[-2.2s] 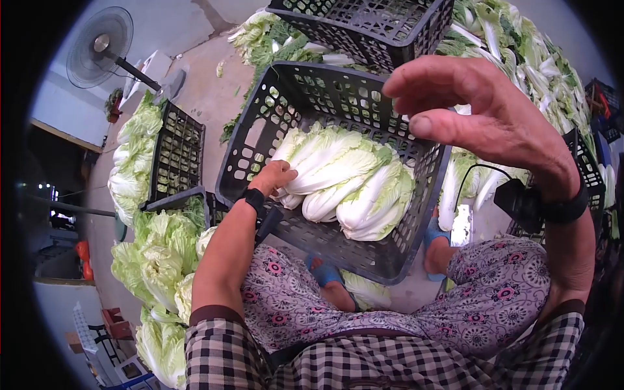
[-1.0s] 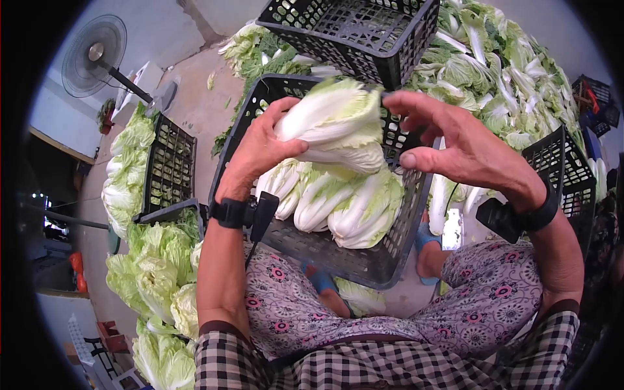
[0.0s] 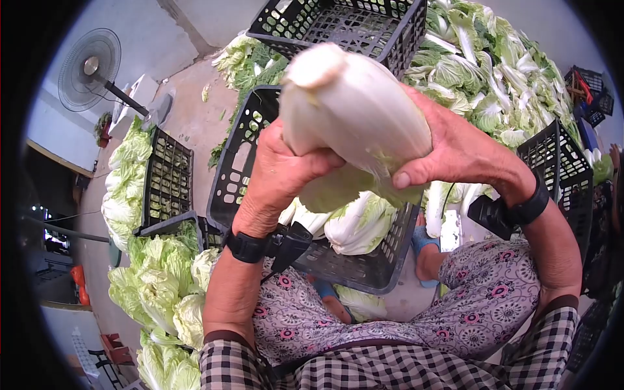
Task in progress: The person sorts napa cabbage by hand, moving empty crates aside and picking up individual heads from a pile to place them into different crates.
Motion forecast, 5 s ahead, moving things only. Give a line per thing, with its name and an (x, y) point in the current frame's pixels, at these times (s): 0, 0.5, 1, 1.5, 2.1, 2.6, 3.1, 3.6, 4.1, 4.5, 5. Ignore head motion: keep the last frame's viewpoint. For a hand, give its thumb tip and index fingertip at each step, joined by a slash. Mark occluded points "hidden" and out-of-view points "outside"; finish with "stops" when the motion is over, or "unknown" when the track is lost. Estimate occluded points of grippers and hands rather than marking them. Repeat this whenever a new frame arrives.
napa cabbage head: (356, 127) (341, 127) (346, 125) (334, 132) (369, 124) (530, 93) (589, 194) hidden hidden hidden hidden
left hand: (350, 162)/(337, 119) (315, 132)/(325, 95) (328, 136)/(328, 96) (281, 114)/(311, 85) (322, 109)/(345, 100) (368, 150)/(371, 138) (368, 156)/(373, 146) (345, 146)/(349, 143) (328, 176)/(324, 170) (315, 193)/(311, 189) (308, 172)/(304, 170)
right hand: (399, 189)/(375, 92) (396, 207)/(377, 89) (386, 160)/(373, 101) (383, 207)/(363, 97) (389, 141)/(391, 78) (548, 90)/(546, 66) (595, 194)/(605, 184) (582, 184)/(585, 178) (481, 93)/(472, 64) (431, 162)/(425, 140) (429, 180)/(418, 157)

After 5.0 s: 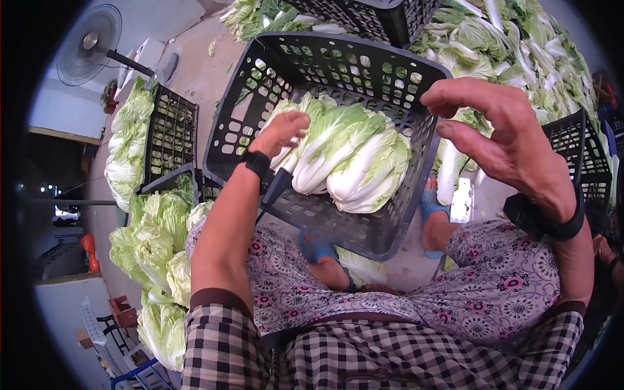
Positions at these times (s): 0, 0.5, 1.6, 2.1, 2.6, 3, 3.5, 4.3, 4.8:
napa cabbage head: (331, 148) (330, 147) (329, 140) (384, 113) (371, 92) (376, 93) (366, 48) (349, 36) (526, 21)
left hand: (311, 119)/(308, 119) (308, 162)/(296, 151) (309, 133)/(311, 139) (335, 88)/(356, 105) (354, 118)/(355, 69) (341, 85)/(355, 56) (293, 38)/(321, 41) (245, 31)/(307, 14) (301, 51)/(332, 55)
right hand: (447, 128)/(433, 96) (434, 128)/(420, 96) (439, 146)/(418, 102) (407, 150)/(382, 84) (405, 114)/(386, 47) (414, 105)/(396, 52) (425, 94)/(405, 37) (351, 149)/(352, 41) unknown

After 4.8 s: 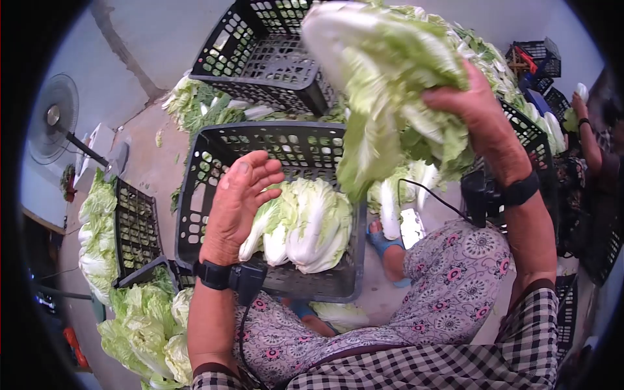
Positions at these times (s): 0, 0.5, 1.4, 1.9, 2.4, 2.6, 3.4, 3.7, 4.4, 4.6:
napa cabbage head: (390, 88) (578, 146) hidden hidden hidden hidden hidden hidden hidden hidden
napa cabbage head: (318, 224) (318, 224) (318, 224) (318, 224) (318, 224) (318, 224) (318, 224) (314, 224) (319, 214) (319, 195)
left hand: (243, 161)/(264, 155) (259, 168)/(274, 164) (272, 175)/(283, 169) (269, 178)/(280, 173) (269, 195)/(275, 191) (295, 213)/(295, 206) (286, 227)/(278, 231) (309, 241)/(294, 239) (307, 218)/(311, 218) (286, 194)/(310, 201)
right hand: (422, 97)/(421, 52) (593, 170)/(590, 152) (525, 162)/(527, 153) (399, 105)/(395, 74) (346, 189)/(331, 164) (357, 197)/(343, 172) (374, 196)/(361, 170) (368, 199)/(354, 175) (372, 204)/(351, 173) (362, 200)/(331, 155)

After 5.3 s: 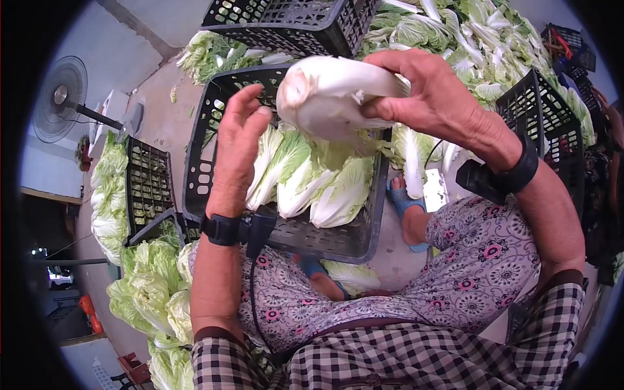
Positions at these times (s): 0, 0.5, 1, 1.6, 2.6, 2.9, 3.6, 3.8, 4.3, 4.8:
napa cabbage head: (341, 105) (342, 118) (338, 130) (325, 113) (331, 115) (331, 116) (333, 119) (335, 123) (340, 124) (323, 102)
left hand: (260, 100)/(264, 88) (343, 156)/(324, 103) (321, 143)/(307, 100) (276, 112)/(270, 81) (296, 127)/(269, 86) (291, 130)/(271, 85) (287, 132)/(272, 85) (286, 133)/(273, 86) (299, 126)/(276, 88) (276, 117)/(287, 92)
right hand: (372, 107)/(369, 72) (370, 123)/(370, 85) (359, 135)/(365, 92) (375, 138)/(353, 90) (372, 141)/(357, 96) (369, 145)/(355, 92) (372, 147)/(362, 102) (372, 149)/(362, 105) (376, 147)/(369, 106) (364, 133)/(351, 75)

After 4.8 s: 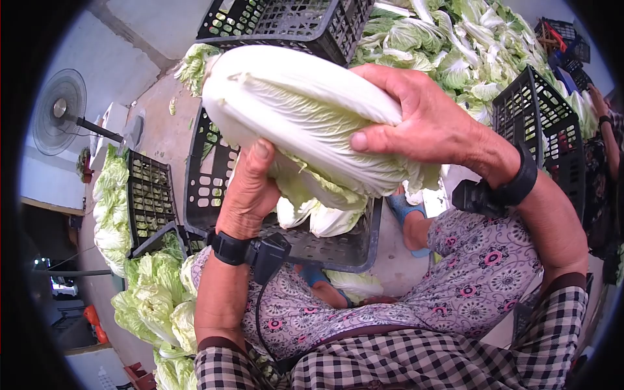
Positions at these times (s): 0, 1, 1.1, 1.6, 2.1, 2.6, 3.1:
napa cabbage head: (312, 119) (599, 94) (601, 125) hidden hidden hidden hidden
napa cabbage head: hidden hidden hidden (247, 177) (247, 177) (250, 178) (276, 124)
left hand: (267, 136)/(279, 107) (262, 130)/(284, 118) (261, 130)/(279, 121) (231, 122)/(238, 121) (241, 168)/(237, 171) (245, 196)/(233, 196) (248, 135)/(271, 134)

